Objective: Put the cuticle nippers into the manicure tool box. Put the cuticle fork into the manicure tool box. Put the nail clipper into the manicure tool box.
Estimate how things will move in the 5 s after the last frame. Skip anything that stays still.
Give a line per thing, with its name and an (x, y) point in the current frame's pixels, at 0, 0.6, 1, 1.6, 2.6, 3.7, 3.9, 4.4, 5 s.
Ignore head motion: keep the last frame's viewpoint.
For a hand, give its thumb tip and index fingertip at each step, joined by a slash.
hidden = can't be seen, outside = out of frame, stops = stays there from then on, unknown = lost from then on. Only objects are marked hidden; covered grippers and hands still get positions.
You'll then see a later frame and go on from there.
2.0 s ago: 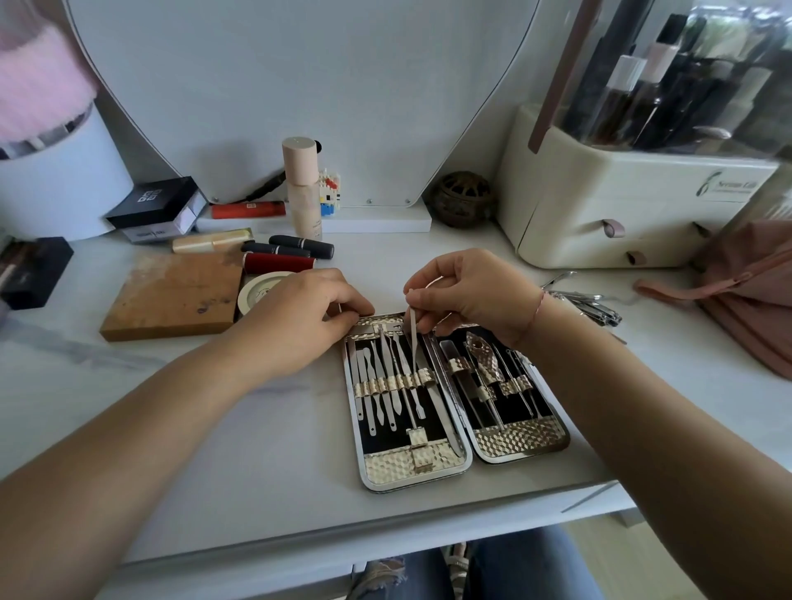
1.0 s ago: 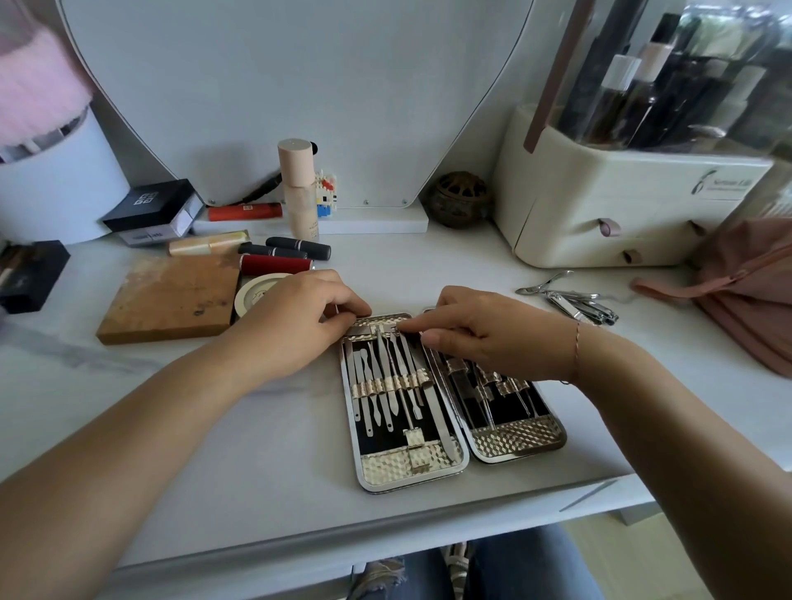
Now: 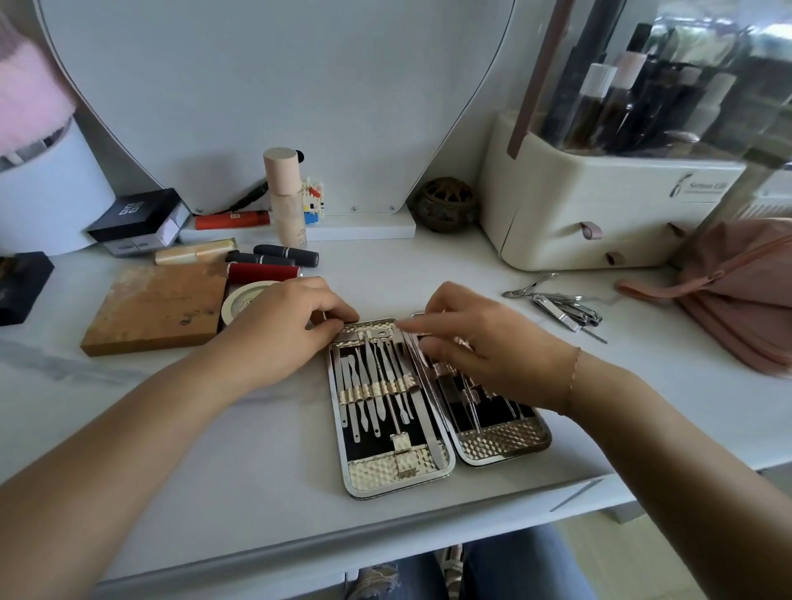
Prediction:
thin metal needle tool: hidden (518, 340) (521, 330) (489, 334) (506, 390) (502, 393) (502, 393) (502, 393) hidden
large silver nail clipper: (556, 313) (556, 313) (556, 313) (556, 313) (556, 313) (529, 323) (524, 324) (458, 349) (389, 438)
left hand: (343, 317)/(363, 314) (342, 319)/(364, 318) (342, 319)/(363, 317) (341, 319)/(363, 317) (342, 320)/(363, 319) (343, 321)/(365, 318) (348, 318)/(366, 308) (418, 332)/(429, 322) (386, 378)/(407, 385)
right hand: (416, 337)/(390, 316) (514, 330)/(523, 344) (520, 322)/(530, 343) (490, 333)/(470, 312) (490, 358)/(479, 349) (526, 325)/(530, 321) (522, 329)/(530, 327) (456, 337)/(453, 349) (429, 424)/(408, 383)

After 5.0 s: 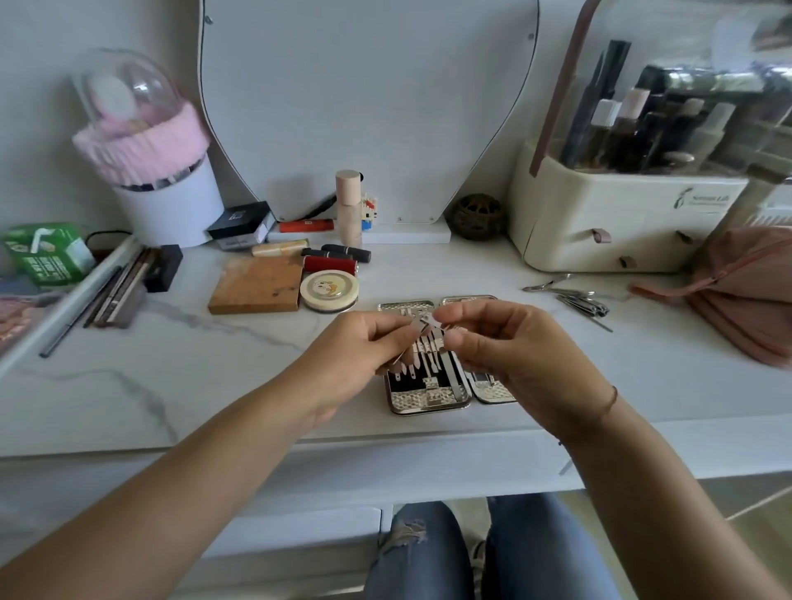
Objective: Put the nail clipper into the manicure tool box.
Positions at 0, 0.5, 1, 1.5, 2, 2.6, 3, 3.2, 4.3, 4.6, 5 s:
large silver nail clipper: (421, 332) (446, 355) (453, 360) (460, 376) (444, 379) (435, 383) (426, 387) stops
left hand: (421, 327)/(436, 334) (441, 350)/(441, 346) (434, 355)/(438, 345) (433, 413)/(428, 357) (434, 411)/(430, 368) (428, 412)/(422, 379) (429, 409)/(420, 385) (428, 387)/(422, 381) (409, 378)/(412, 371) (407, 385)/(410, 376) (411, 377)/(414, 370)
right hand: (448, 342)/(435, 322) (464, 299)/(472, 322) (483, 313)/(475, 330) (495, 316)/(494, 339) (467, 321)/(467, 341) (452, 327)/(454, 344) (426, 349)/(432, 359) (446, 368)/(442, 362) (439, 374)/(435, 370) (440, 373)/(433, 369) (555, 305)/(550, 302)

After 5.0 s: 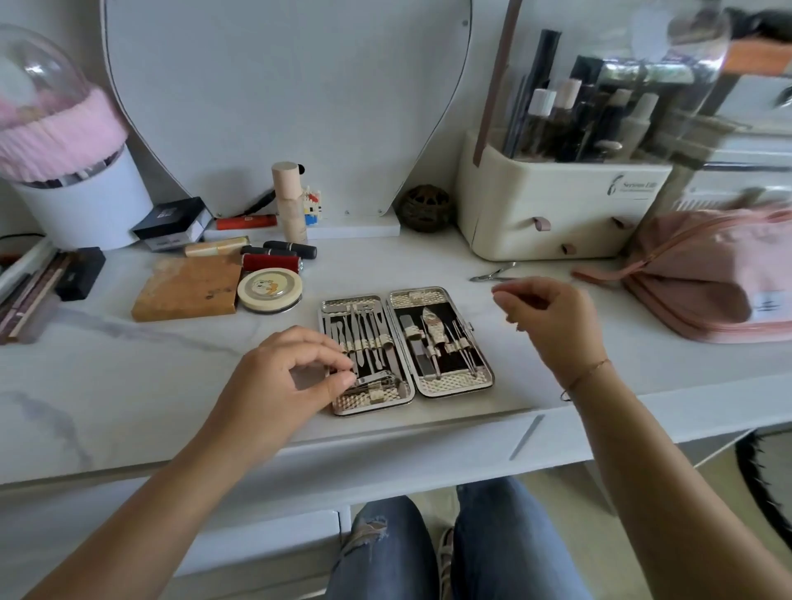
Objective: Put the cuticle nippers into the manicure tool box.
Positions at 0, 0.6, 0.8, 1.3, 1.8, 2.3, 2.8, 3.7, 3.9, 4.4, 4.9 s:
metal cuticle nippers: (494, 275) (496, 276) (489, 267) (436, 274) (449, 283) (440, 266) (442, 270) (458, 279) (455, 280) (442, 299) (434, 305)
left hand: (352, 376)/(355, 369) (356, 337)/(359, 336) (354, 325)/(360, 325) (444, 280)/(444, 277) (442, 284)/(441, 283) (449, 287)/(447, 274) (444, 276)/(441, 278) (451, 322)/(447, 301) (451, 303)/(445, 300) (442, 299)/(435, 297) (436, 300)/(432, 297)
right hand: (496, 294)/(491, 291) (504, 278)/(500, 276) (493, 270)/(491, 267) (449, 283)/(444, 270) (468, 249)/(464, 265) (445, 234)/(437, 247) (463, 238)/(459, 256) (484, 244)/(480, 261) (479, 245)/(475, 262) (436, 273)/(440, 293) (432, 296)/(435, 298)

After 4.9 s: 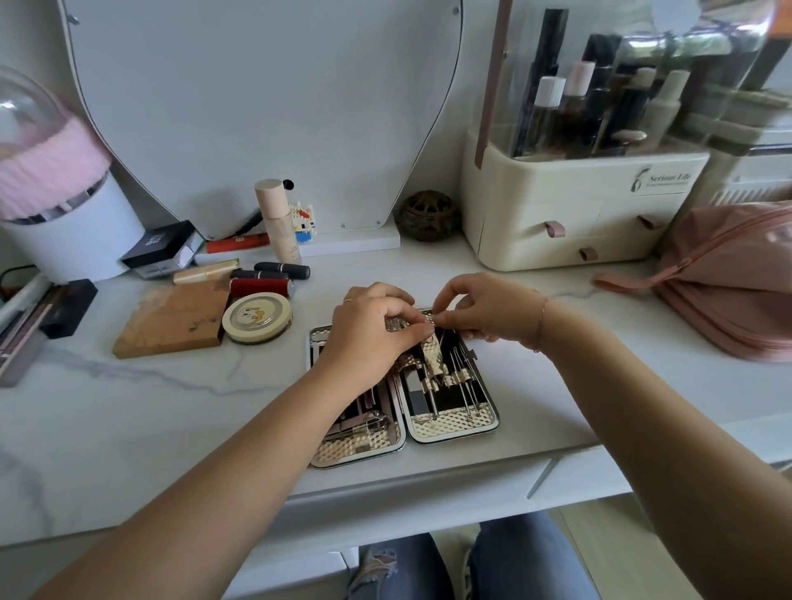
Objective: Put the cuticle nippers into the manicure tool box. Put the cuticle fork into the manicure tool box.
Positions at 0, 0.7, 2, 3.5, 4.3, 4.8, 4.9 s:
metal cuticle nippers: (432, 329) (436, 338) (423, 360) stops
thin metal cuticle pick: hidden hidden hidden (553, 321) (436, 335) (465, 309) (465, 313)
left hand: (434, 324)/(429, 320) (432, 325)/(428, 323) (405, 320)/(418, 313) (405, 308)/(415, 307) (434, 298)/(438, 287) (436, 315)/(443, 292) (443, 323)/(450, 300)
right hand: (431, 318)/(435, 319) (442, 315)/(444, 317) (420, 345)/(430, 341) (548, 325)/(559, 327) (443, 343)/(452, 349) (484, 292)/(479, 293) (482, 290)/(475, 291)

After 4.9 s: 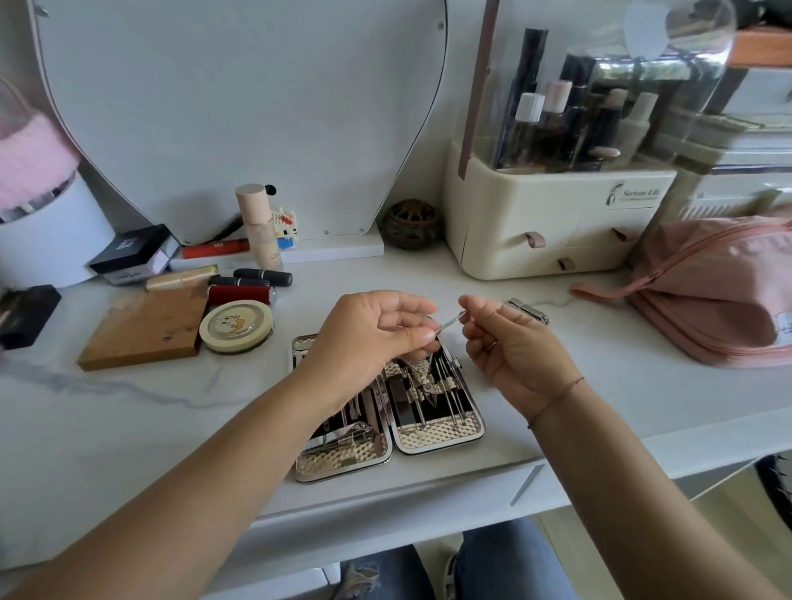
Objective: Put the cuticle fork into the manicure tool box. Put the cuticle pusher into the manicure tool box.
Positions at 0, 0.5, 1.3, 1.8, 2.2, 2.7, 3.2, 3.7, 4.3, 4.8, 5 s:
thin metal cuticle pick: (450, 322) (440, 313) (444, 338) (444, 348) (446, 364) (450, 377) stops
small slanted nail clipper: (518, 314) (518, 314) (518, 314) (518, 314) (518, 314) (518, 314) (517, 315) (517, 315) (413, 326) (397, 317) (393, 309)
left hand: (429, 332)/(436, 309) (421, 314)/(428, 310) (435, 320)/(435, 317) (400, 346)/(388, 308) (400, 346)/(386, 307) (401, 347)/(387, 307) (398, 346)/(386, 306) (397, 339)/(387, 307) (394, 315)/(401, 300) (389, 324)/(396, 305) (386, 320)/(390, 310)
right hand: (467, 300)/(460, 300) (465, 313)/(459, 316) (437, 301)/(436, 306) (430, 312)/(432, 317) (431, 333)/(425, 333) (450, 344)/(430, 336) (472, 333)/(465, 327) (511, 321)/(513, 311) (410, 331)/(412, 320) (395, 324)/(398, 320) (394, 317)/(392, 313)

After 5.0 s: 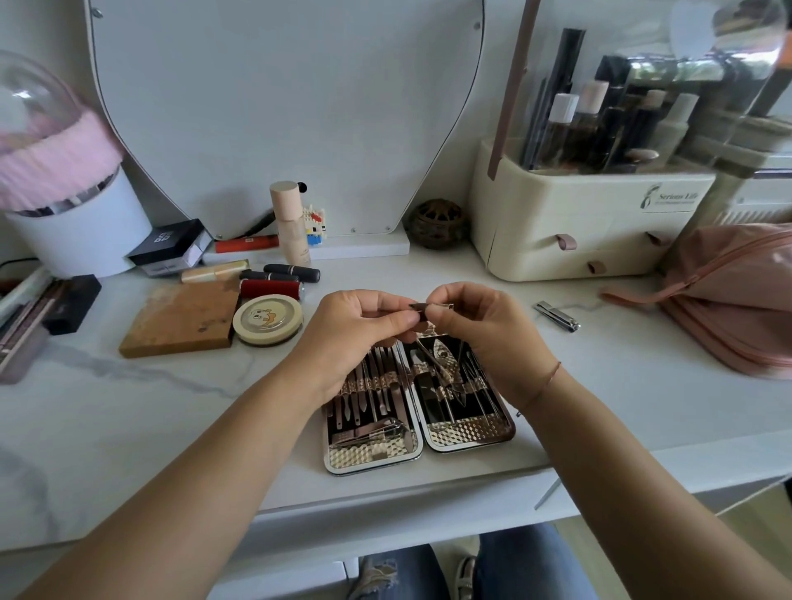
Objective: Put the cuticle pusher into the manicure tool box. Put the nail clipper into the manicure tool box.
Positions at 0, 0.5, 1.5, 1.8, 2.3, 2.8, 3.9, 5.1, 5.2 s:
small slanted nail clipper: (427, 307) (424, 309) (451, 317) (446, 323) (428, 325) (424, 325) (426, 327) hidden hidden
medium silver nail clipper: (557, 315) (557, 315) (557, 315) (557, 315) (557, 315) hidden hidden (419, 335) (415, 342)
left hand: (417, 318)/(421, 308) (412, 311)/(419, 303) (420, 336)/(409, 306) (419, 336)/(409, 305) (418, 329)/(410, 307) (413, 324)/(409, 308) (411, 320)/(409, 307) (412, 351)/(422, 336) (402, 355)/(413, 345)
right hand: (425, 314)/(424, 310) (439, 295)/(432, 300) (464, 300)/(460, 301) (451, 302)/(445, 303) (431, 305)/(428, 310) (448, 315)/(442, 301) (508, 292)/(508, 283) (427, 335)/(423, 337) (419, 342)/(420, 344)

